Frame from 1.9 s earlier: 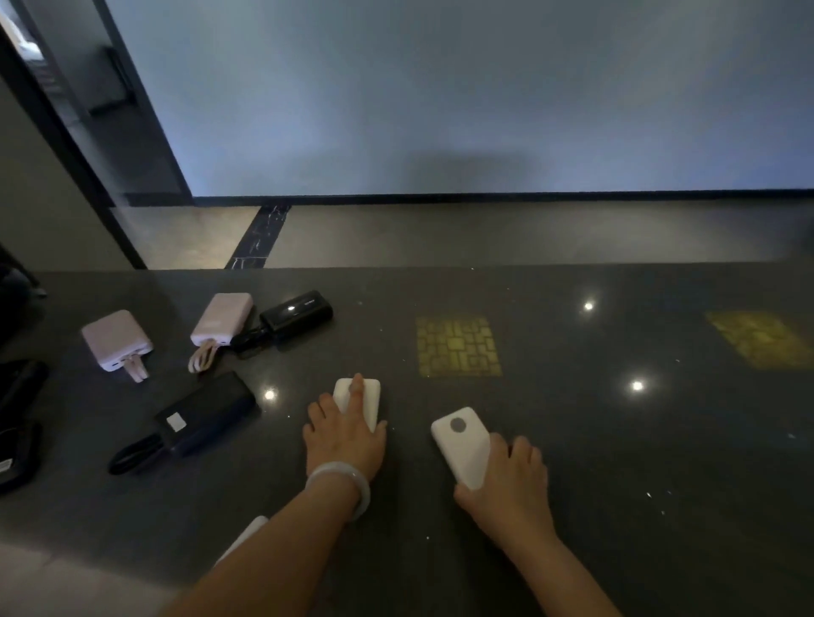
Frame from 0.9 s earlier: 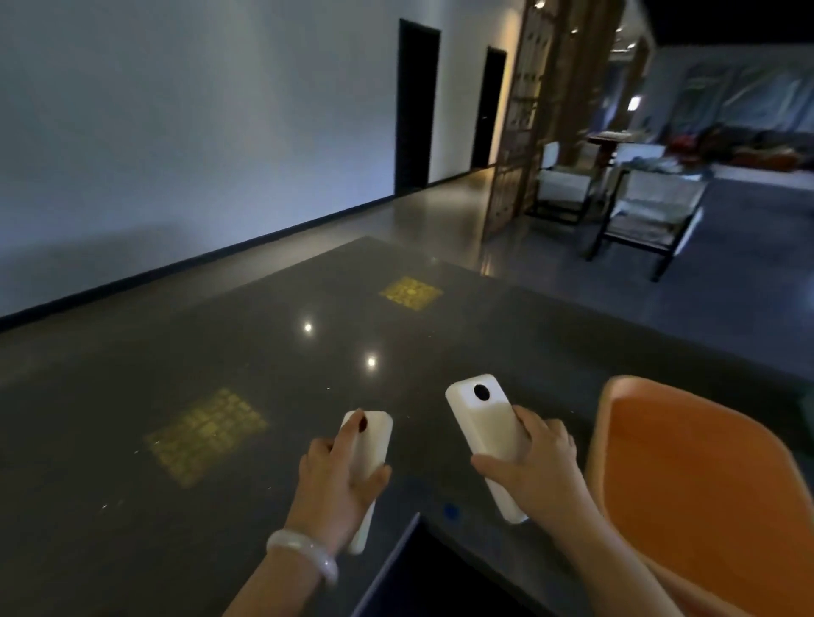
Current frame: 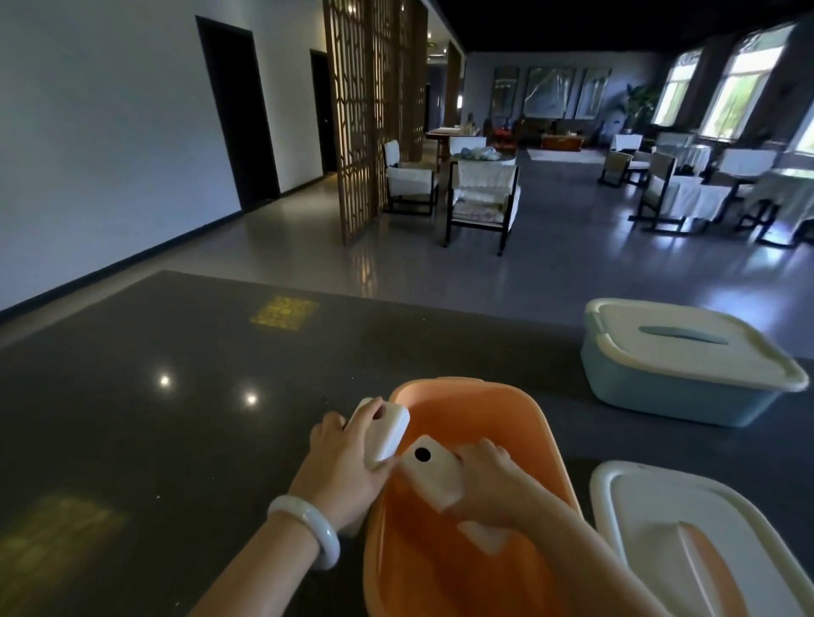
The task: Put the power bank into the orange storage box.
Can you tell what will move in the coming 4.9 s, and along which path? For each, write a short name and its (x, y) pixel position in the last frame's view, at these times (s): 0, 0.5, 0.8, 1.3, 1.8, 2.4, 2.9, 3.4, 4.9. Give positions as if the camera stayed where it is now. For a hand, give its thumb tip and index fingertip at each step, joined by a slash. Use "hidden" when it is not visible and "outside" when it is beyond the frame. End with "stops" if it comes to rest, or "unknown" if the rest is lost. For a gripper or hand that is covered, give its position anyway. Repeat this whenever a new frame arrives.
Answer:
white power bank with round black display: (454, 491) (457, 520) (458, 556) (464, 605) (466, 611) (468, 608) (468, 608) (468, 608) hidden
white power bank with round black display: (373, 452) (381, 448) (380, 446) (380, 444) (379, 444) (411, 452) (437, 463) (467, 483) (468, 601)
left hand: (403, 448)/(380, 385) (401, 458)/(395, 389) (396, 460)/(393, 392) (394, 457)/(388, 388) (393, 460)/(386, 387) (429, 458)/(414, 369) (427, 444)/(410, 419) (394, 441)/(395, 442) (383, 442)/(385, 439)
right hand: (437, 513)/(445, 451) (462, 548)/(441, 478) (468, 592)/(429, 511) (483, 614)/(436, 568) (468, 614)/(428, 568) (428, 440)/(415, 428) (416, 472)/(424, 446) (459, 521)/(450, 444) (455, 594)/(427, 561)

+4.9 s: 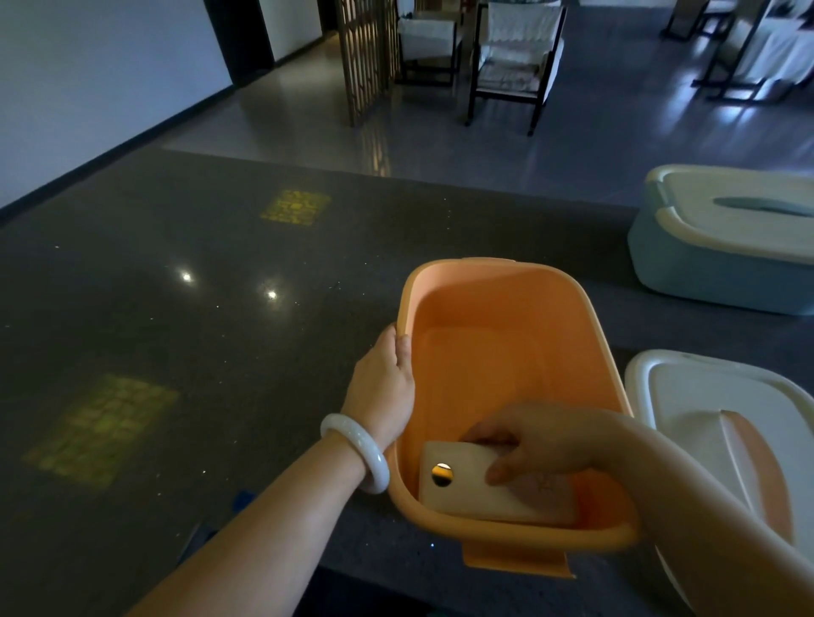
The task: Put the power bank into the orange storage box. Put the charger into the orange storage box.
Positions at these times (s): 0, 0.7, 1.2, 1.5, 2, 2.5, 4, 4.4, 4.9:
left hand: (403, 326)/(404, 324) (406, 327)/(406, 324) (304, 352)/(310, 338) outside/(7, 497) outside outside unknown
right hand: (480, 475)/(450, 443) (475, 473)/(446, 443) (441, 377)/(426, 358) (97, 484)/(48, 480) outside outside outside outside outside

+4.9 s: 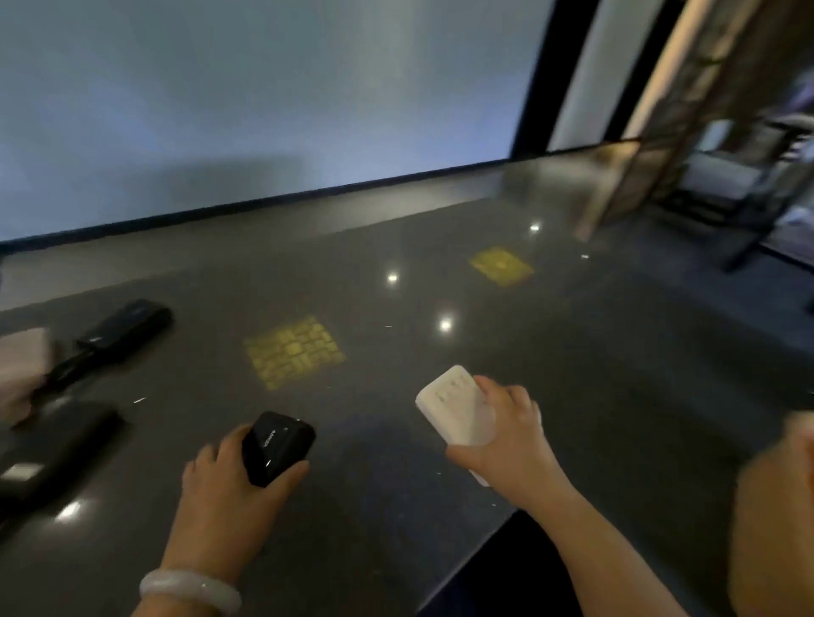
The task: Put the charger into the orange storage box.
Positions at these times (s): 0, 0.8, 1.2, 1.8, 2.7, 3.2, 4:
white charger with built-in cable: (460, 412) outside outside outside stops
long black power bank with strap: (258, 468) (780, 471) (803, 487) (795, 495) outside outside outside
left hand: (302, 467)/(254, 428) outside/(768, 464) outside/(789, 460) outside/(778, 453) outside outside outside
right hand: (448, 446)/(472, 372) outside outside outside outside outside outside/(813, 550)

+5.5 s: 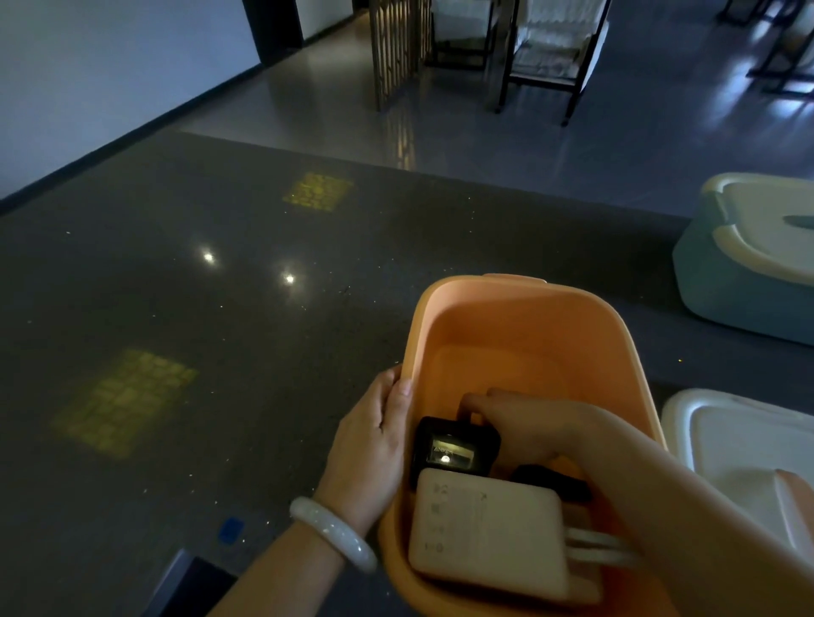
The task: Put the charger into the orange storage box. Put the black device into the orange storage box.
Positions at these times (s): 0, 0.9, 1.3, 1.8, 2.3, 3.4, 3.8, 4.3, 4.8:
left hand: (409, 382)/(418, 386) (18, 536)/(22, 490) outside outside outside outside outside outside outside
right hand: (491, 473)/(456, 418) (114, 434)/(103, 394) outside outside outside outside outside outside outside

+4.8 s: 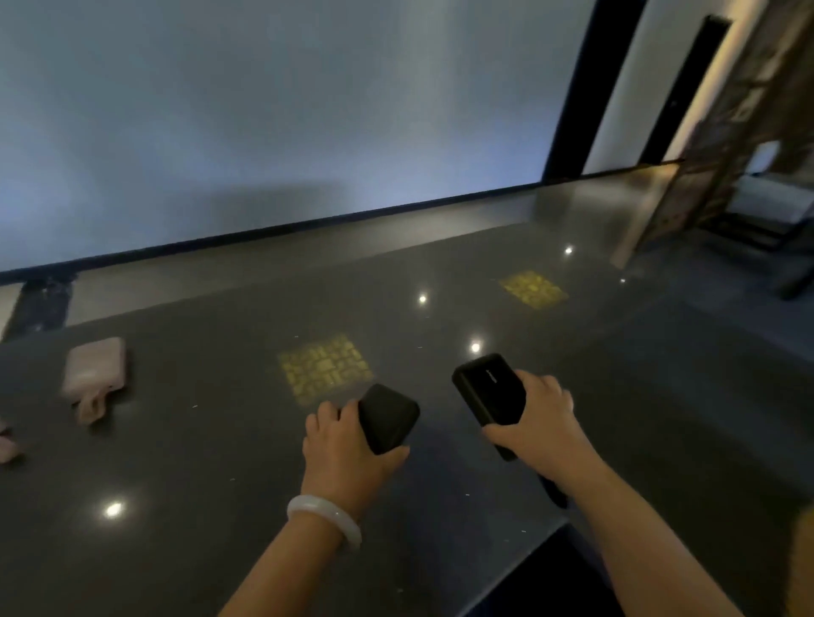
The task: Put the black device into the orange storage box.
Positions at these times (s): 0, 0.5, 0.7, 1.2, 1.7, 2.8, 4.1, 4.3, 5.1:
glossy black power bank with strap: (495, 398) outside outside outside outside outside hidden hidden hidden
matte black power bank with white label: (376, 427) (722, 448) outside outside outside outside outside outside outside
left hand: (409, 441)/(361, 398) (781, 491)/(710, 421) outside/(813, 455) outside outside outside outside outside outside
right hand: (481, 428)/(506, 373) outside outside outside outside outside outside outside outside

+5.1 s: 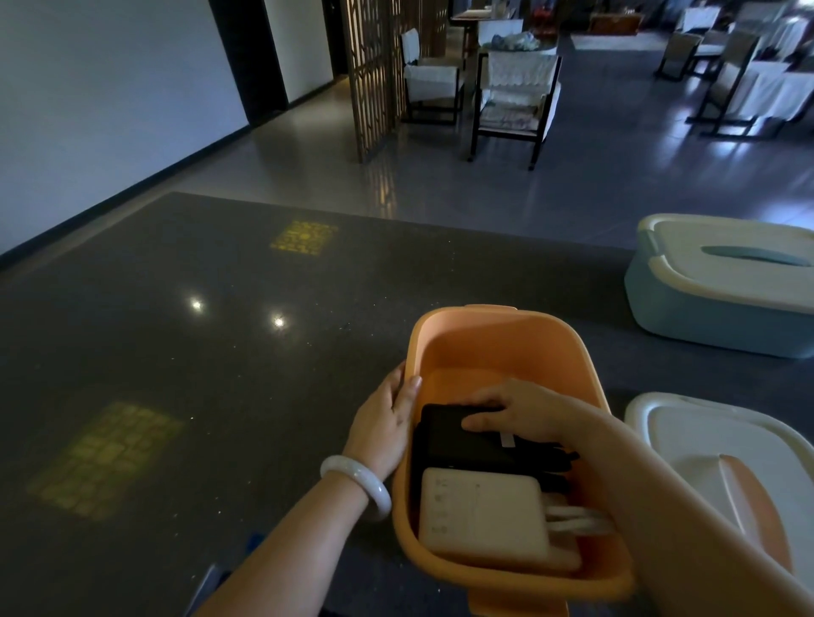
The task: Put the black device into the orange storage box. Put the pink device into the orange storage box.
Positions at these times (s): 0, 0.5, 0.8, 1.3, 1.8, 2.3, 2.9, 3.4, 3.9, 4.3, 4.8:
pink power bank with cable loop: hidden hidden hidden hidden hidden hidden hidden hidden outside outside (301, 390)
pink power bank with cable loop: hidden hidden hidden outside outside outside outside outside outside (34, 464) (411, 326)
left hand: (414, 373)/(415, 361) (413, 372)/(412, 361) (417, 376)/(420, 370) (129, 574)/(90, 524) unknown
right hand: (462, 418)/(449, 412) (458, 418)/(443, 409) (458, 403)/(447, 393) (178, 472)/(130, 465) outside unknown

